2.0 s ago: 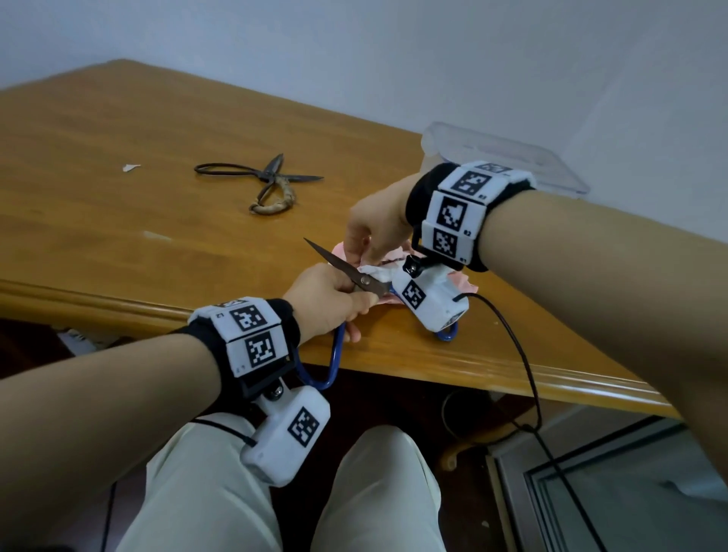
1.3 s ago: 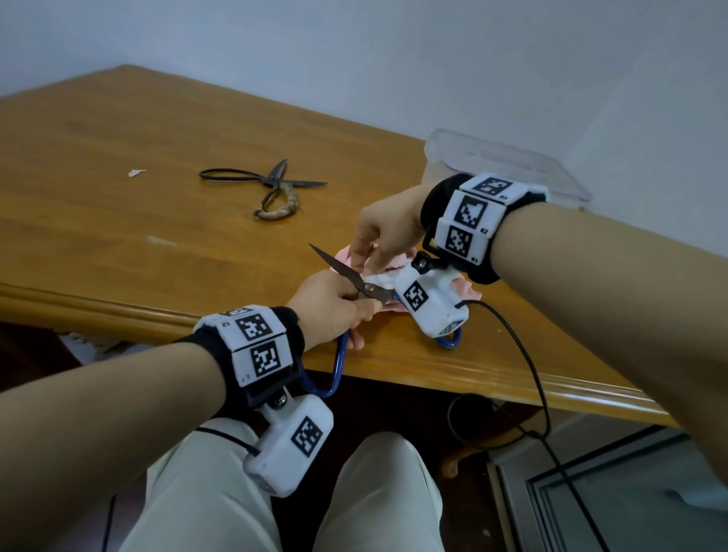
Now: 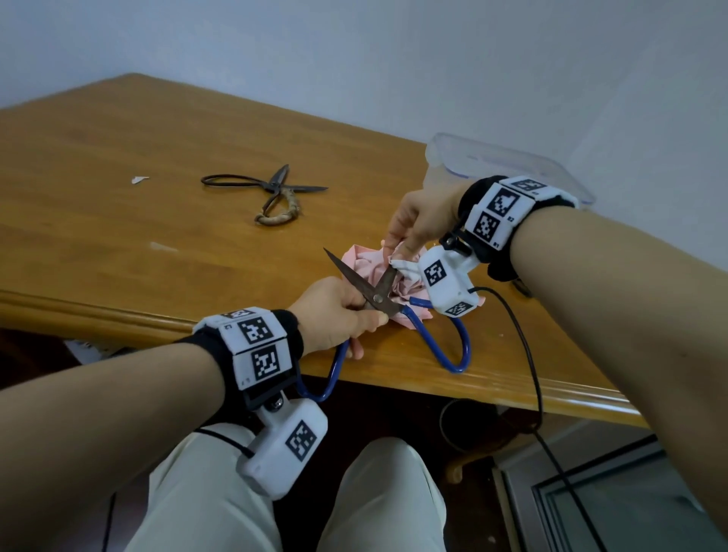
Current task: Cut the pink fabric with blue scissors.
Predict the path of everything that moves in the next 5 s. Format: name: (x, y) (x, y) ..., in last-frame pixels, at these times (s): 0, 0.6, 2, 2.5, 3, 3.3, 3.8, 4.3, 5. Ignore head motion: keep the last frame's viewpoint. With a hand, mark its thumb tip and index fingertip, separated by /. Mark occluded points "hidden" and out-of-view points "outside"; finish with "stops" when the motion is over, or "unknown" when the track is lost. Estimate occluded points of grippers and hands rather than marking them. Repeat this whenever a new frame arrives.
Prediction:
pink fabric: (396, 279) (413, 261) (373, 274) (372, 267) (368, 266) (368, 267) (366, 266) (365, 268) (362, 248)
left hand: (387, 318)/(380, 328) (387, 318)/(373, 330) (388, 321)/(375, 329) (385, 323)/(373, 332) (386, 318)/(374, 329) (384, 319)/(372, 330) (378, 317)/(368, 331) (377, 316)/(369, 330) (371, 319)/(365, 330)
right hand: (392, 264)/(386, 264) (416, 207)/(408, 201) (370, 295)/(357, 268) (360, 277)/(358, 249) (352, 274)/(361, 245) (358, 279)/(366, 250) (347, 272)/(363, 246) (354, 281)/(367, 249) (339, 224)/(350, 212)

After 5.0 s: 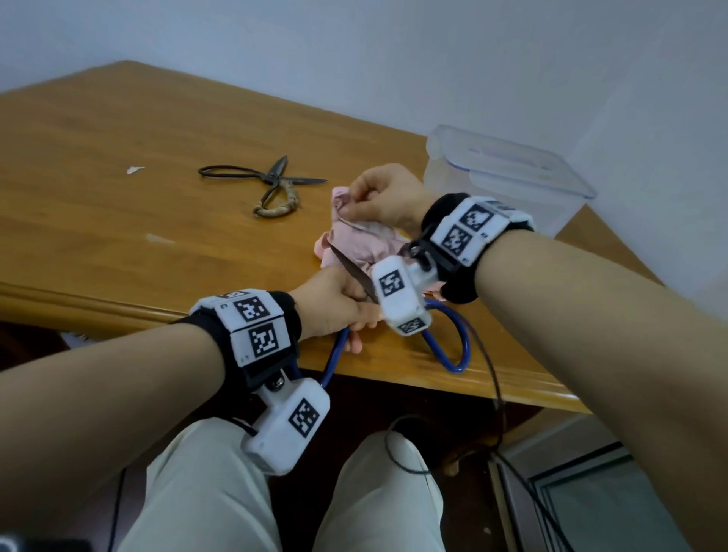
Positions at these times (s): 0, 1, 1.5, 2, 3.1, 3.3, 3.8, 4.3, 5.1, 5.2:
blue-handled scissors: (371, 293) (381, 296) (382, 297) (380, 294) (358, 278) (360, 277) (380, 293) (372, 290) (381, 294) (380, 294)
pink fabric: (362, 241) (367, 261) (368, 264) (363, 257) (342, 250) (345, 249) (360, 253) (359, 253) (356, 265) (345, 260)
right hand: (339, 217)/(350, 205) (365, 278)/(348, 259) (363, 284)/(349, 260) (361, 278)/(351, 258) (327, 247)/(325, 237) (330, 239)/(331, 237) (346, 252)/(347, 237) (332, 246)/(346, 248) (329, 242)/(313, 238) (328, 232)/(313, 229)

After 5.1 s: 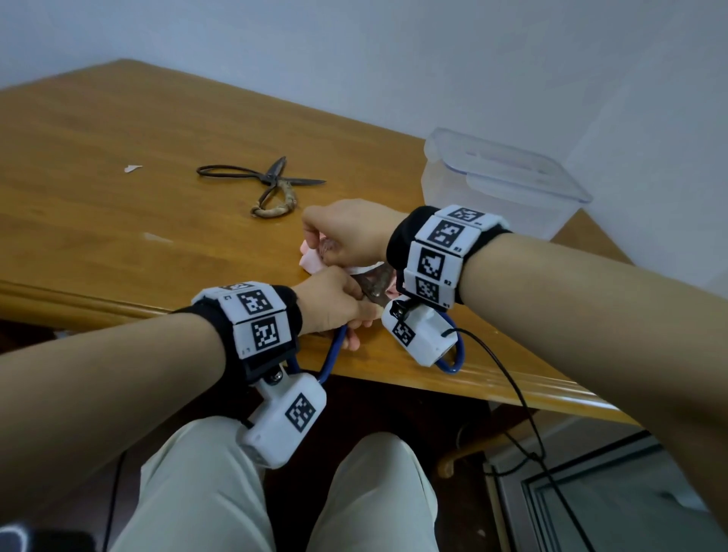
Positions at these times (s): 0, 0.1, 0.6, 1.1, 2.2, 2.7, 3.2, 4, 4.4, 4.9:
blue-handled scissors: (378, 295) (377, 295) (377, 297) (352, 265) (346, 196) (297, 169) (315, 201) (341, 201) (327, 211) (279, 214)
pink fabric: (353, 266) (341, 261) (385, 229) (404, 251) stops
left hand: (374, 309)/(365, 323) (374, 314)/(366, 325) (381, 316)/(368, 329) (349, 280)/(350, 300) (324, 231)/(316, 215) (377, 133)/(307, 176) (300, 222)/(329, 203) (300, 217)/(322, 222) (318, 205)/(311, 227) (273, 209)/(262, 226)
right hand: (326, 243)/(310, 239) (325, 233)/(311, 230) (407, 178)/(413, 184) (452, 216)/(445, 211) (421, 215)/(419, 219) (377, 221)/(365, 202) (399, 182)/(408, 161) (410, 202)/(402, 209) (398, 211)/(400, 221) (400, 240)/(399, 232)

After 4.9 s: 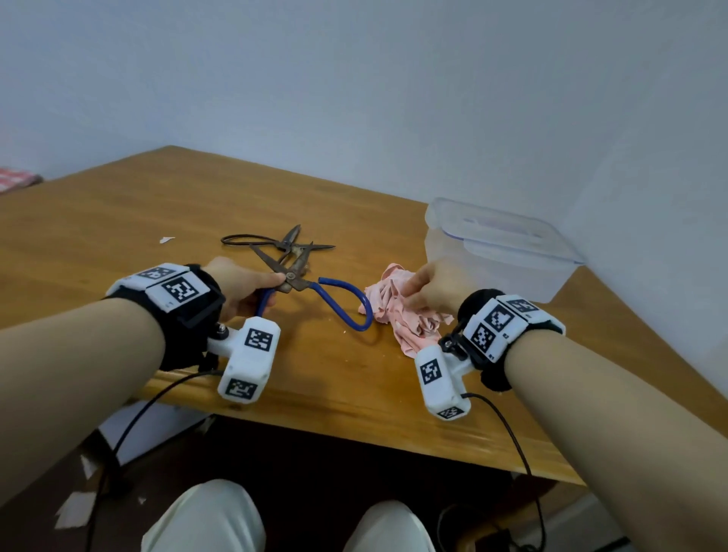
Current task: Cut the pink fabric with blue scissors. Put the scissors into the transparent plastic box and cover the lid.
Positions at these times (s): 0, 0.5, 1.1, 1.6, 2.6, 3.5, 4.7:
blue-handled scissors: (292, 278) (290, 292) (323, 310) stops
transparent box lid: (504, 230) (504, 230) (504, 230) (504, 230) (506, 231) (448, 148) (365, 232)
transparent plastic box: (498, 264) (498, 264) (498, 264) (498, 264) (499, 271) (483, 251) (498, 257)
left hand: (286, 277)/(275, 292) (275, 302)/(256, 302) (390, 252)/(369, 256) (455, 222)/(435, 237) (443, 226)/(438, 223) (392, 135)/(376, 150) (433, 258)/(418, 255)
right hand: (403, 302)/(401, 295) (401, 282)/(416, 297) (472, 286)/(470, 278) (591, 274)/(584, 282) (580, 264)/(591, 268) (512, 220)/(513, 214) (521, 341)/(548, 340)

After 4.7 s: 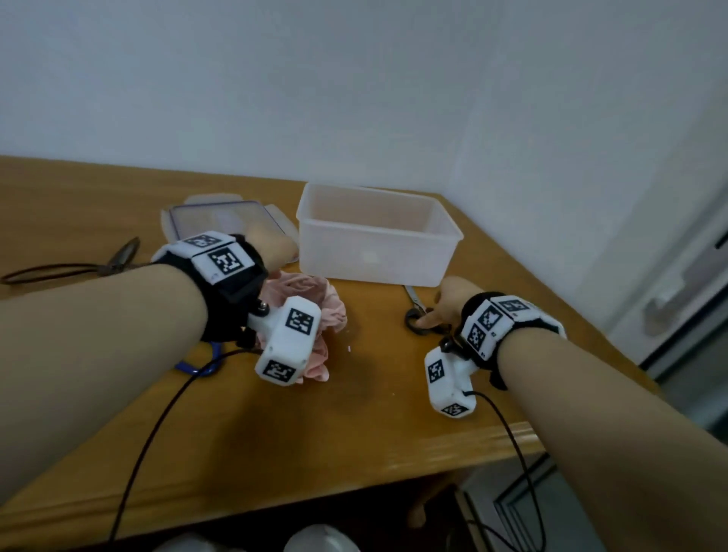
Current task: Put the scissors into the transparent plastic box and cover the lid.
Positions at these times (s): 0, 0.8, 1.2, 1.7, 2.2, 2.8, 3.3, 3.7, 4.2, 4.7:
pink fabric: (316, 313) (316, 313) (316, 313) (316, 313) (316, 313) (316, 313) (316, 313) (316, 313) (260, 326) (240, 310)
small black-handled scissors: (421, 312) (280, 319) (125, 333) (119, 328) (90, 289) (104, 283) (112, 286) (113, 292) (96, 319) (133, 334)
left hand: (295, 255)/(282, 252) (307, 319)/(315, 317) (207, 341)/(216, 321) (183, 340)/(186, 328) (159, 297)/(169, 309) (179, 296)/(195, 287) (165, 281)/(160, 270) (176, 287)/(184, 288) (177, 297)/(178, 304) (207, 306)/(204, 327)
right hand: (412, 322)/(439, 314) (319, 322)/(301, 307) (232, 348)/(217, 327) (247, 339)/(221, 314) (219, 284)/(210, 273) (212, 293)/(189, 281) (234, 295)/(214, 289) (229, 298)/(215, 285) (262, 289)/(261, 293) (254, 261)/(246, 259)

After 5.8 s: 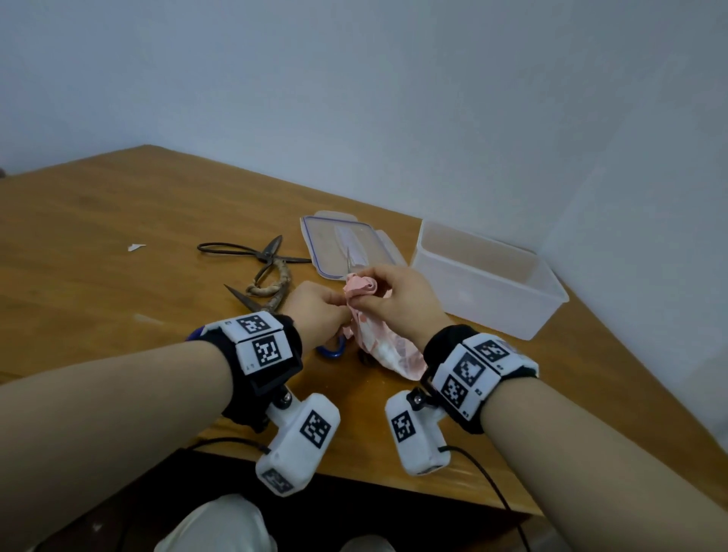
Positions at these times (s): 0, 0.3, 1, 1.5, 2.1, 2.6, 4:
pink fabric: (380, 331) (385, 346) (397, 345) (385, 333) (387, 332) (399, 332) (420, 350)
small black-handled scissors: (351, 277) (353, 296) (363, 309) (361, 287) (364, 296) (370, 301) (525, 231)
left hand: (346, 312)/(360, 317) (342, 310)/(355, 308) (348, 318)/(363, 315) (349, 305)/(357, 312) (351, 300)/(363, 305) (353, 304)/(362, 309) (452, 241)/(437, 258)
right hand: (349, 295)/(350, 279) (355, 304)/(353, 298) (379, 318)/(377, 308) (359, 303)/(370, 290) (366, 303)/(369, 290) (383, 301)/(384, 291) (521, 241)/(534, 241)

